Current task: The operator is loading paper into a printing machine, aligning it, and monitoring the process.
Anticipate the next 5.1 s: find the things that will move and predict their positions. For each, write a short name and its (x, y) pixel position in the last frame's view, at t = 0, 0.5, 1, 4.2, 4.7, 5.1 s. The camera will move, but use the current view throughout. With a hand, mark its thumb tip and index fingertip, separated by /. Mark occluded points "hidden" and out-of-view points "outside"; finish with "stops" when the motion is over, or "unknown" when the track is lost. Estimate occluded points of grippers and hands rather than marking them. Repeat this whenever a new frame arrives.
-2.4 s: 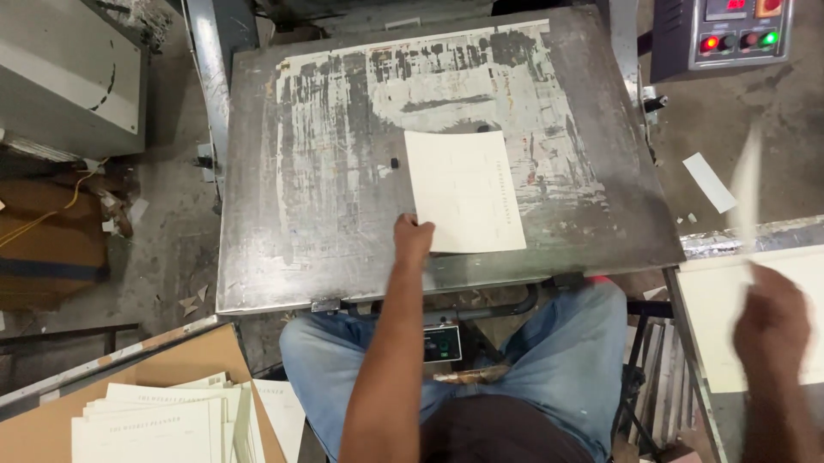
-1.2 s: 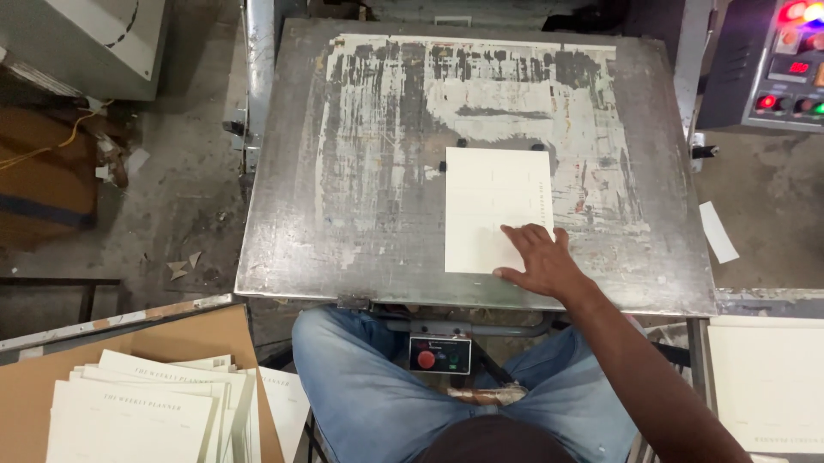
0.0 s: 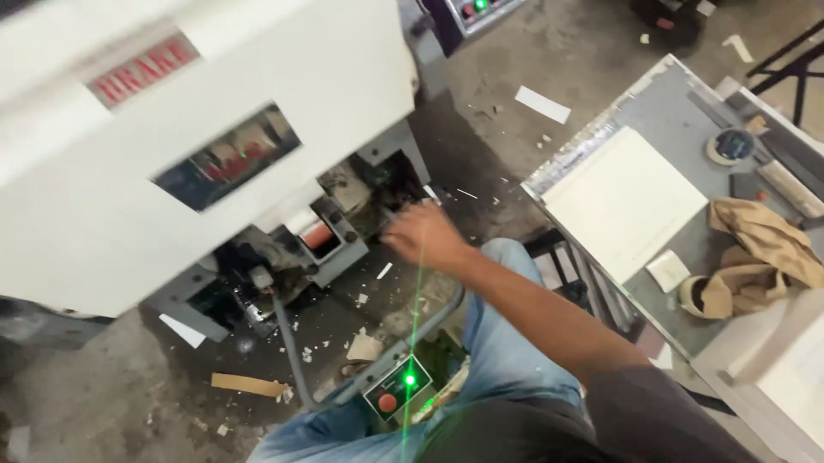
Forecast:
cream planner sheet: (626, 203) (624, 203) (624, 205) (271, 156) (298, 160) (369, 196)
right hand: (388, 238)/(393, 230) (584, 260)/(603, 226) (601, 252)/(601, 233) (325, 147)/(305, 147) (364, 177)/(357, 168) (411, 200)/(398, 197)

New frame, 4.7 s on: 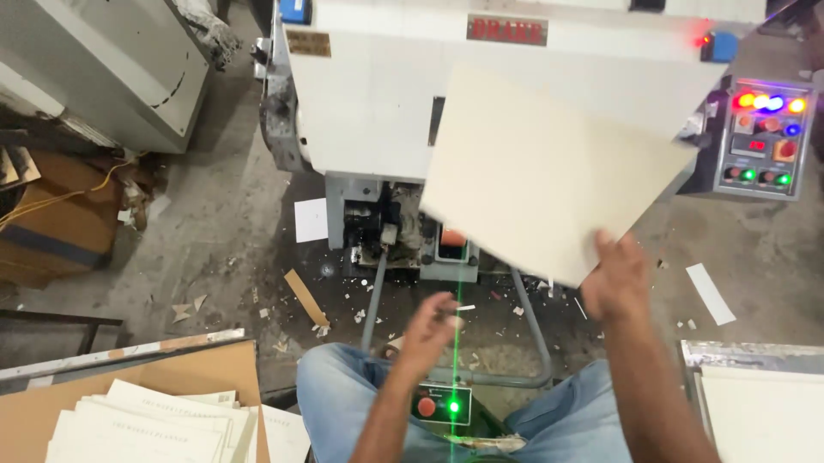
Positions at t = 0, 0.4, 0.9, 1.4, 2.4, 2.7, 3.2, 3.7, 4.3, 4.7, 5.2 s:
cream planner sheet: (547, 180) (562, 244) (815, 136) (522, 220) (503, 245) (507, 246) (506, 250) (502, 249) hidden hidden hidden
cream planner sheet: (769, 417) (769, 417) (769, 417) (769, 417) (769, 417) (769, 417) (769, 417) (769, 417) (769, 417) (769, 417) (815, 431)
left hand: (458, 323)/(450, 297) (466, 379)/(464, 366) (456, 378)/(455, 371) (456, 383)/(457, 374) (460, 391)/(459, 378) (462, 390)/(460, 378) (459, 390)/(459, 379) (456, 386)/(455, 377) (446, 384)/(449, 373) (437, 381)/(436, 370) (436, 380)/(436, 370)
right hand: (602, 233)/(596, 222) (604, 277)/(592, 265) outside (552, 272)/(538, 253) (519, 306)/(513, 278) (520, 306)/(514, 279) (500, 290)/(513, 259) (488, 272)/(505, 243) (551, 161)/(560, 138) (601, 329)/(611, 318) (704, 433)/(744, 425)

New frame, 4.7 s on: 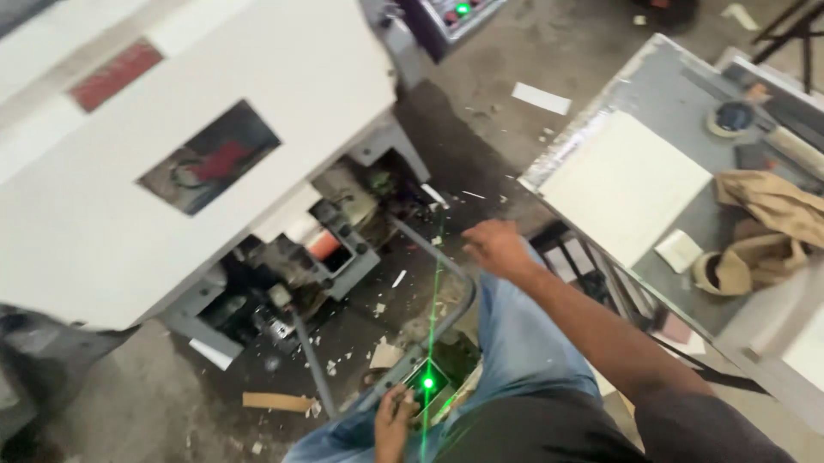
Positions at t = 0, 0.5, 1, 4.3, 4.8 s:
right hand: (467, 250)/(466, 235) (597, 245)/(614, 214) (607, 247)/(612, 225) (385, 256)/(384, 250) (607, 255)/(619, 224)

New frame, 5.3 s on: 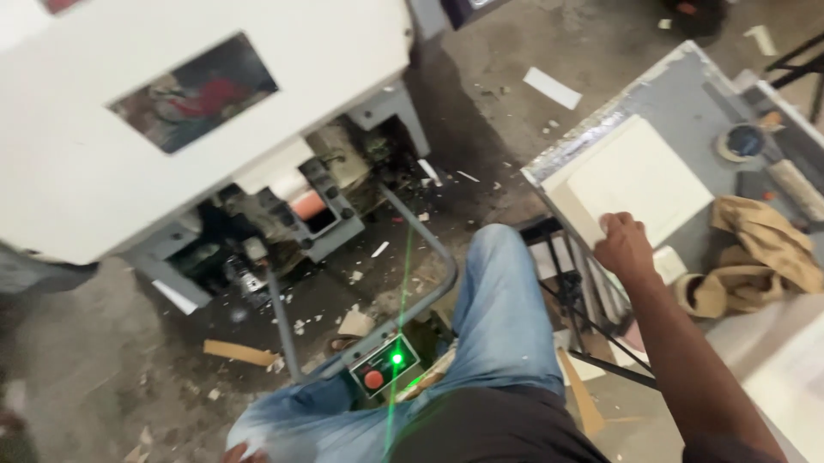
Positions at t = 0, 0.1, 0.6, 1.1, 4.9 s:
cream planner sheet: hidden hidden (279, 193) (316, 214) hidden
cream planner sheet: (635, 184) (631, 181) (617, 168) (560, 133) hidden
cream planner sheet: hidden hidden (587, 214) (587, 214) (634, 182)
left hand: (270, 445)/(256, 433) (288, 417)/(272, 405) (292, 245)/(245, 251) (315, 273)/(286, 276) (237, 445)/(219, 440)
right hand: (604, 242)/(603, 218) (597, 236)/(601, 218) (633, 198)/(631, 192) (607, 177)/(605, 180) (607, 234)/(613, 214)

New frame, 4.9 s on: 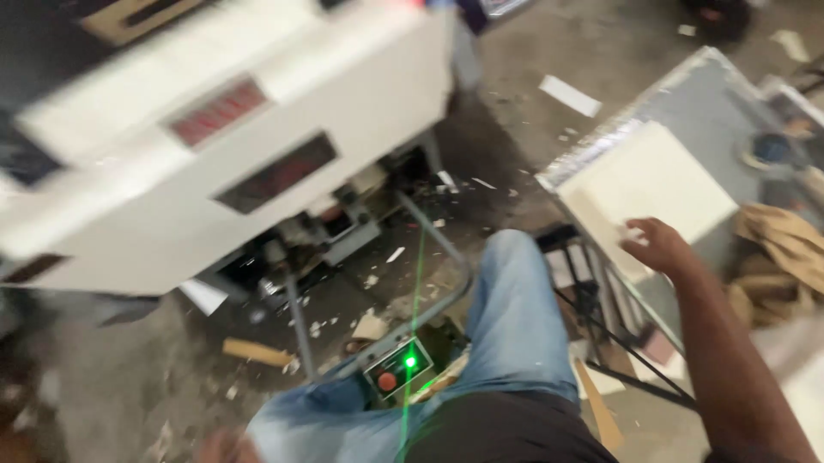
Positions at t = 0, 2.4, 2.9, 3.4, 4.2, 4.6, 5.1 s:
cream planner sheet: (654, 193) (353, 212) (344, 190) outside (357, 226) (425, 27) (340, 171)
right hand: (624, 244)/(631, 224) (401, 251)/(380, 243) (392, 227)/(372, 219) outside (419, 254)/(410, 239) (480, 140)/(482, 133) (402, 216)/(375, 209)

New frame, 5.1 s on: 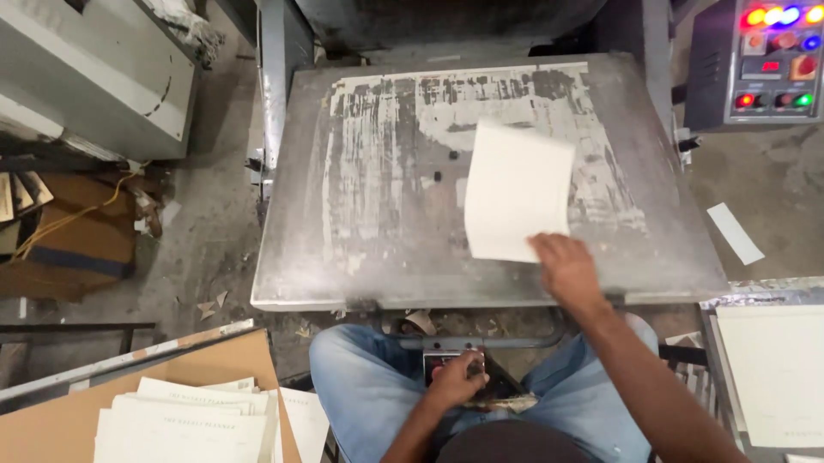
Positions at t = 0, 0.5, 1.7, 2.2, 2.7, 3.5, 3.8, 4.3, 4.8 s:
cream planner sheet: (518, 193) (502, 231) (500, 233) (489, 222) (522, 113) hidden hidden (519, 74) (501, 212)
cream planner sheet: (776, 373) (776, 373) (776, 373) (776, 373) (776, 373) (807, 369) (813, 368) (805, 360) (817, 354)
left hand: (485, 378)/(480, 359) (489, 387)/(483, 368) (486, 390)/(482, 370) (467, 377)/(466, 357) (458, 369)/(461, 354) (464, 376)/(462, 359) (463, 373)/(462, 356) (498, 298)/(497, 283) (498, 273)/(504, 231)
right hand: (552, 257)/(533, 238) (531, 285)/(517, 261) (496, 272)/(511, 239) (472, 234)/(493, 210) (531, 169)/(551, 139) (713, 388)/(752, 373) (740, 392)/(756, 378) (733, 387)/(753, 381) (778, 397)/(778, 377)

